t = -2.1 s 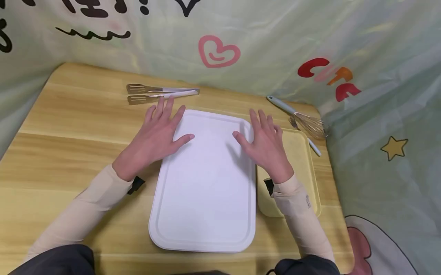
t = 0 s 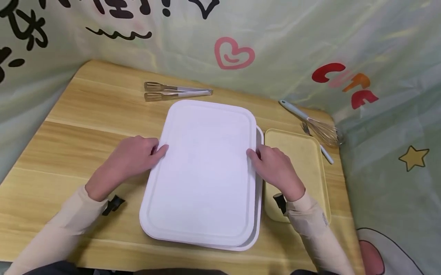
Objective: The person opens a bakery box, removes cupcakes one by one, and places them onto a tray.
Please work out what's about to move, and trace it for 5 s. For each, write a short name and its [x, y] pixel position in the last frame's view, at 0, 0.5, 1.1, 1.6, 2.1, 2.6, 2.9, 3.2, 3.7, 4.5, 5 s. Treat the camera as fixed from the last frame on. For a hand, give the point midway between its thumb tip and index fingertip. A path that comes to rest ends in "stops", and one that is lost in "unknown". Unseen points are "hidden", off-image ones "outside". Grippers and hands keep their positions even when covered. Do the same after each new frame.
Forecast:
white box lid: [203, 171] [177, 159] [140, 154] [122, 157] [105, 162] [105, 160] [107, 155] [108, 157] [106, 159] stops
left hand: [159, 152] [133, 144] [94, 141] [72, 146] [62, 152] [61, 149] [65, 147] [66, 148] [68, 148] [97, 135] [144, 134]
right hand: [258, 157] [233, 141] [195, 130] [177, 124] [162, 131] [159, 134] [160, 136] [158, 139] [154, 136] [166, 131] [181, 146]

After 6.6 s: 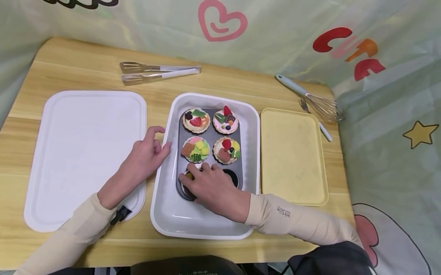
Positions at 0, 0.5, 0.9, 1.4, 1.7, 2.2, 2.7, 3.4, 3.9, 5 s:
chocolate cupcake with yellow fruit: [193, 179] [192, 178] [193, 178] [193, 178] [194, 179] [233, 139] [272, 109] [281, 113] stops
right hand: [190, 190] [191, 185] [191, 184] [191, 184] [193, 186] [227, 140] [270, 111] [280, 117] [277, 117] [279, 109]

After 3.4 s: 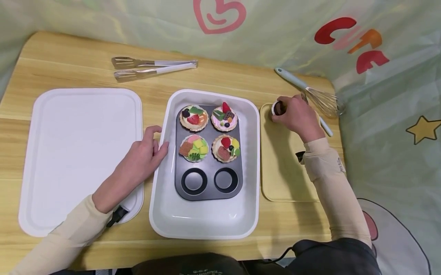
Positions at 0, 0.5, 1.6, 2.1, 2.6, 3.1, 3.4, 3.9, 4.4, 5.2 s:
right hand: [281, 113] [277, 113] [279, 105] [266, 110] [251, 118] [222, 130] [220, 133] [221, 144] [220, 149] [223, 147]

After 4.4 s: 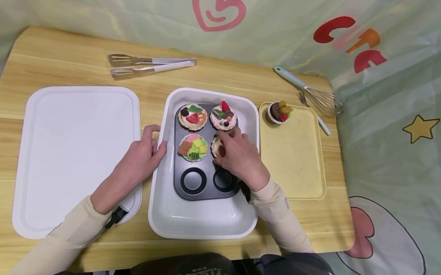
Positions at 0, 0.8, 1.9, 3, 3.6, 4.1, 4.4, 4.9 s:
cream cupcake with strawberry and wafer: [223, 147] [223, 145] [236, 141] [310, 112] [314, 110] [311, 114] stops
right hand: [219, 148] [223, 147] [238, 143] [311, 111] [315, 107] [313, 111] stops

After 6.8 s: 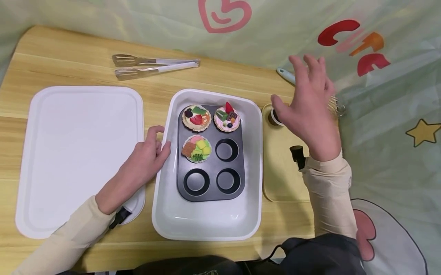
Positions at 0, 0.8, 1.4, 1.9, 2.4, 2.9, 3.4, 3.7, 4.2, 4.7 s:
right hand: [287, 76] [198, 116] [190, 147] [188, 150] [191, 153] [192, 153] [192, 155] [192, 154] [193, 152] [196, 151]

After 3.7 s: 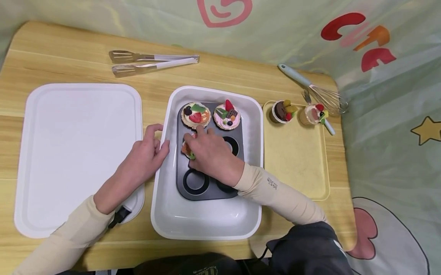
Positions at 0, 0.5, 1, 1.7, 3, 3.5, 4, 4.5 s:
cupcake with green and yellow topping: [194, 147] [195, 147] [196, 147] [235, 132] [289, 137] [284, 140] stops
right hand: [191, 153] [192, 150] [195, 150] [232, 130] [288, 138] stops

